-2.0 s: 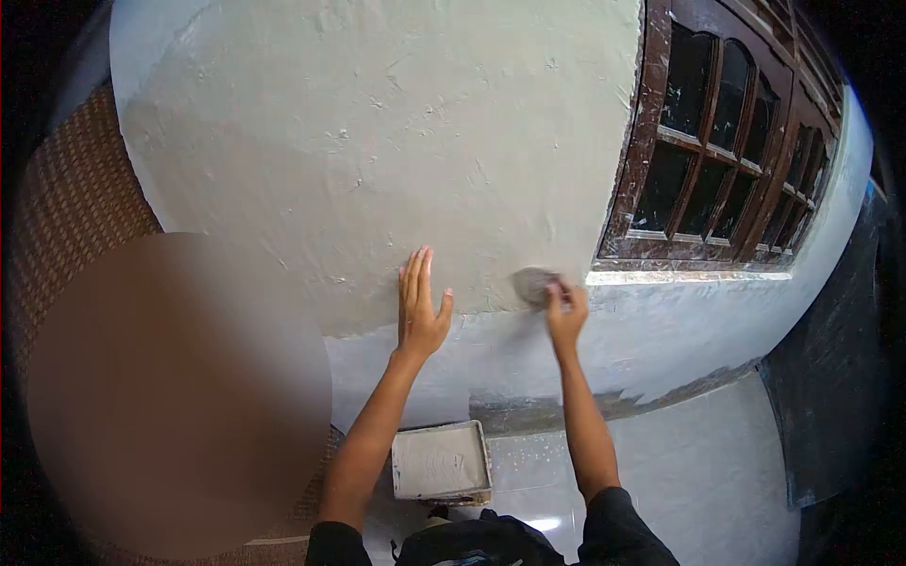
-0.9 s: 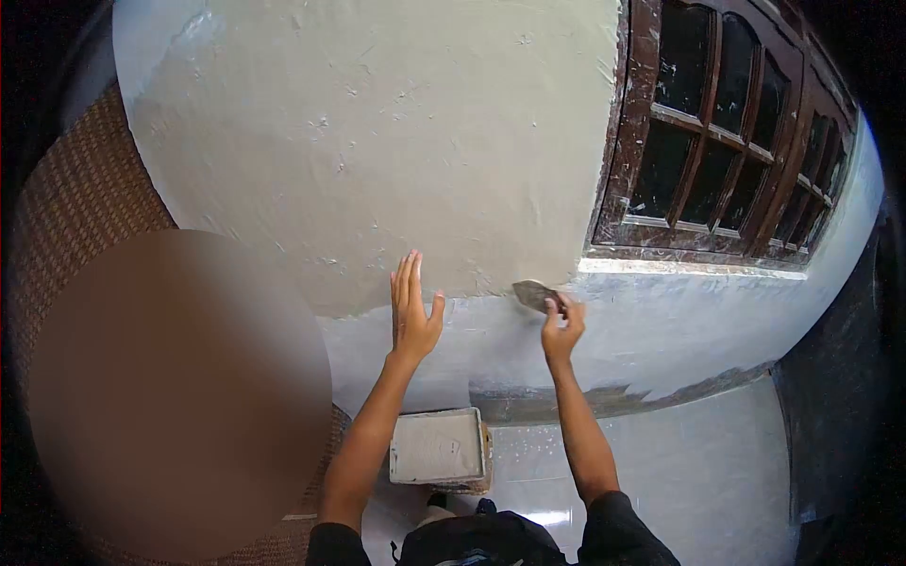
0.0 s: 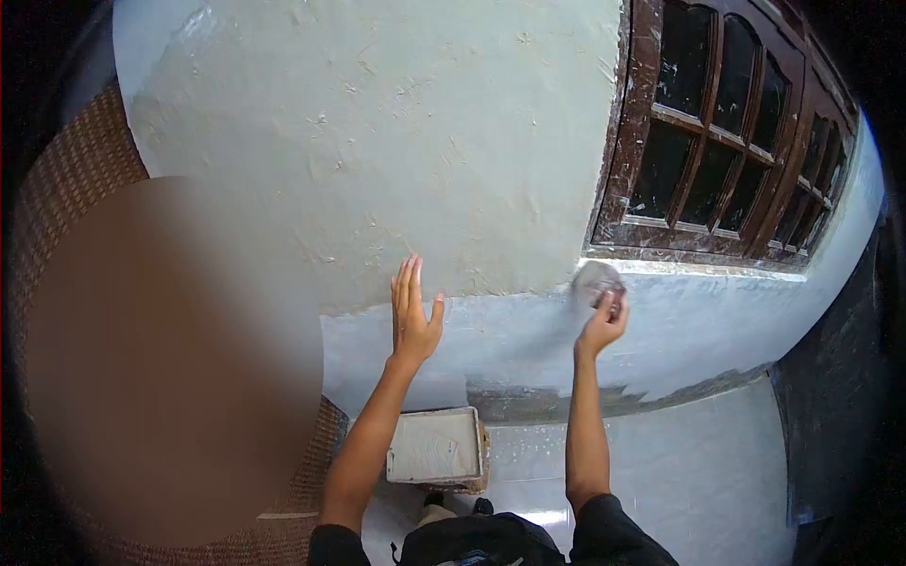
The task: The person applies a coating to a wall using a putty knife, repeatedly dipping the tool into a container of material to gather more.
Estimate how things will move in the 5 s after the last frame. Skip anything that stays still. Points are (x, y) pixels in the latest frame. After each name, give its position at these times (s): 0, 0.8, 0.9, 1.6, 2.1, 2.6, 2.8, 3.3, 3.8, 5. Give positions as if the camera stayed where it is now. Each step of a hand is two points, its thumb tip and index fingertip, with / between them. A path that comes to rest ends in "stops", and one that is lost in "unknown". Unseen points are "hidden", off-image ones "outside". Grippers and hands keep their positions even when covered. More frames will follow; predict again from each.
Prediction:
small reddish putty knife: (599, 286) (578, 283) (593, 283) (569, 288) (556, 366) (444, 445) (427, 439) (403, 428) (404, 475) (439, 468)
right hand: (608, 294)/(613, 290) (583, 286)/(591, 280) (590, 291)/(599, 285) (584, 290)/(593, 280) (562, 374)/(567, 368) (449, 443)/(450, 438) (431, 439)/(432, 435) (404, 434)/(400, 430) (409, 475)/(402, 473) (437, 459)/(435, 458)

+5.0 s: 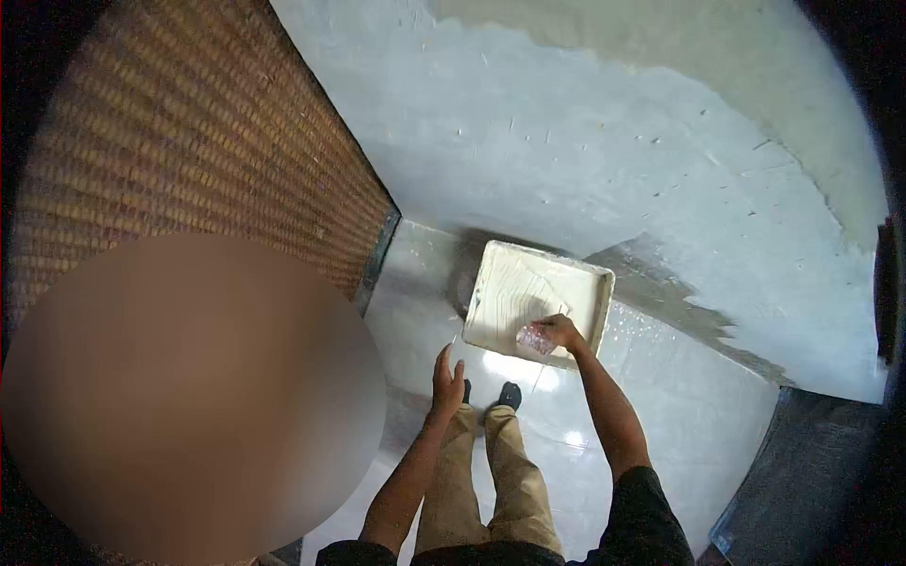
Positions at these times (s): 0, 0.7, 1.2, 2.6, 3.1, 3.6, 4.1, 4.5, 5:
small reddish putty knife: (535, 340) (688, 313) (861, 245) (799, 170) (835, 212) hidden hidden (860, 195) (840, 193)
left hand: (461, 361)/(450, 343) (594, 274)/(591, 225) unknown
right hand: (538, 328)/(532, 323) (707, 327)/(699, 291) (854, 278)/(850, 251) (772, 179)/(805, 172) (835, 232)/(846, 227) unknown

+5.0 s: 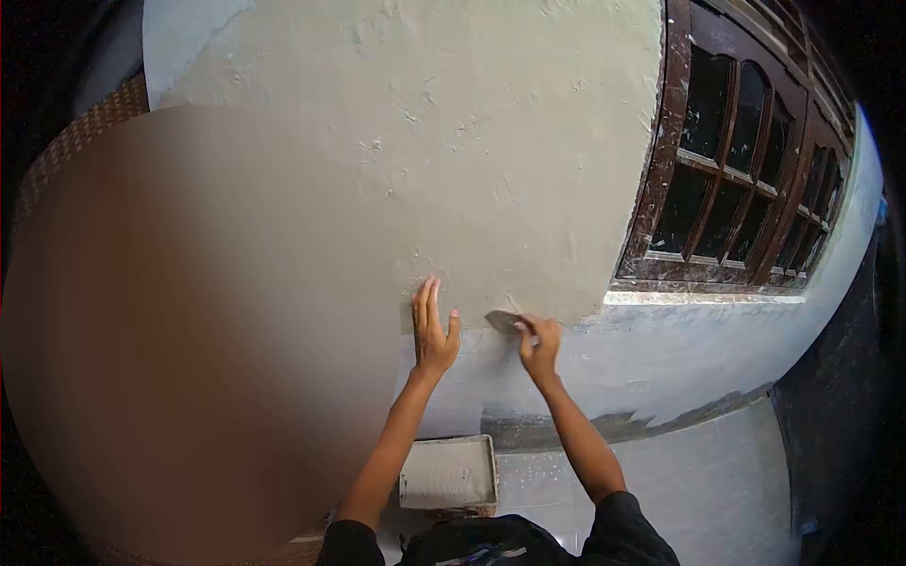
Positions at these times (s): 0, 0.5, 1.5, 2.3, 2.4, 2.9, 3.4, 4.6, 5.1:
small reddish putty knife: (505, 323) (541, 320) (596, 316) (535, 321) (554, 318) (627, 280) (580, 287) (615, 308) (566, 304)
left hand: (453, 313)/(435, 281) (452, 315)/(435, 283) (431, 325)/(412, 294) (440, 327)/(423, 294) (439, 328)/(421, 296) (432, 329)/(414, 298) (447, 330)/(431, 298) (448, 334)/(431, 303) (450, 338)/(433, 307)
right hand: (525, 325)/(529, 318) (551, 321)/(558, 317) (595, 325)/(605, 321) (543, 323)/(549, 317) (553, 324)/(558, 320) (624, 292)/(633, 286) (587, 291)/(595, 285) (615, 317)/(621, 311) (570, 314)/(574, 308)

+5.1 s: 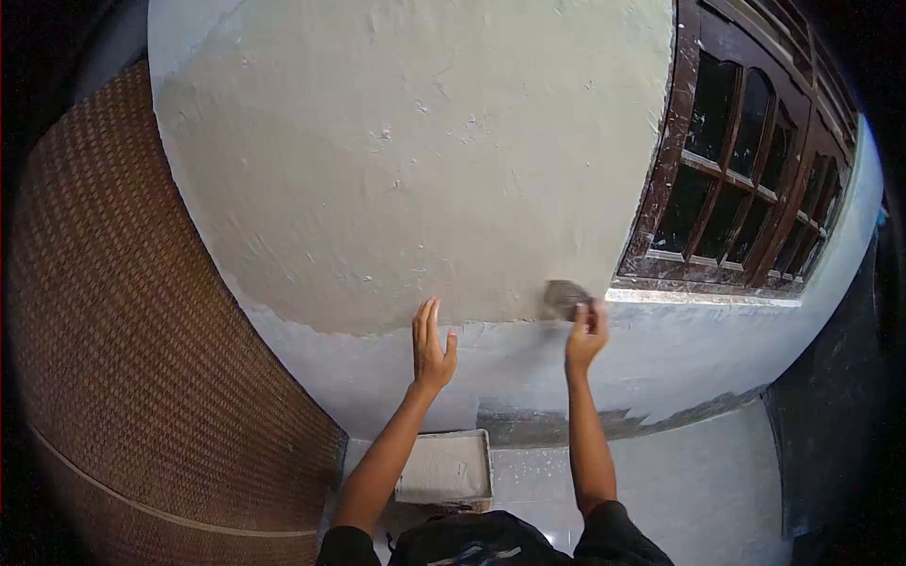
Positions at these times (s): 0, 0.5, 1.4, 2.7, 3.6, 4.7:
small reddish putty knife: (568, 300) (550, 286) (621, 246) (520, 312) (556, 271) (522, 306)
left hand: (453, 331)/(436, 300) (451, 331)/(434, 300) (450, 329)/(434, 298) (457, 331)/(442, 300) (453, 332)/(437, 301) (478, 341)/(463, 310)
right hand: (571, 309)/(575, 304) (562, 292)/(567, 284) (622, 254)/(632, 248) (539, 315)/(539, 308) (571, 272)/(580, 264) (542, 305)/(546, 296)

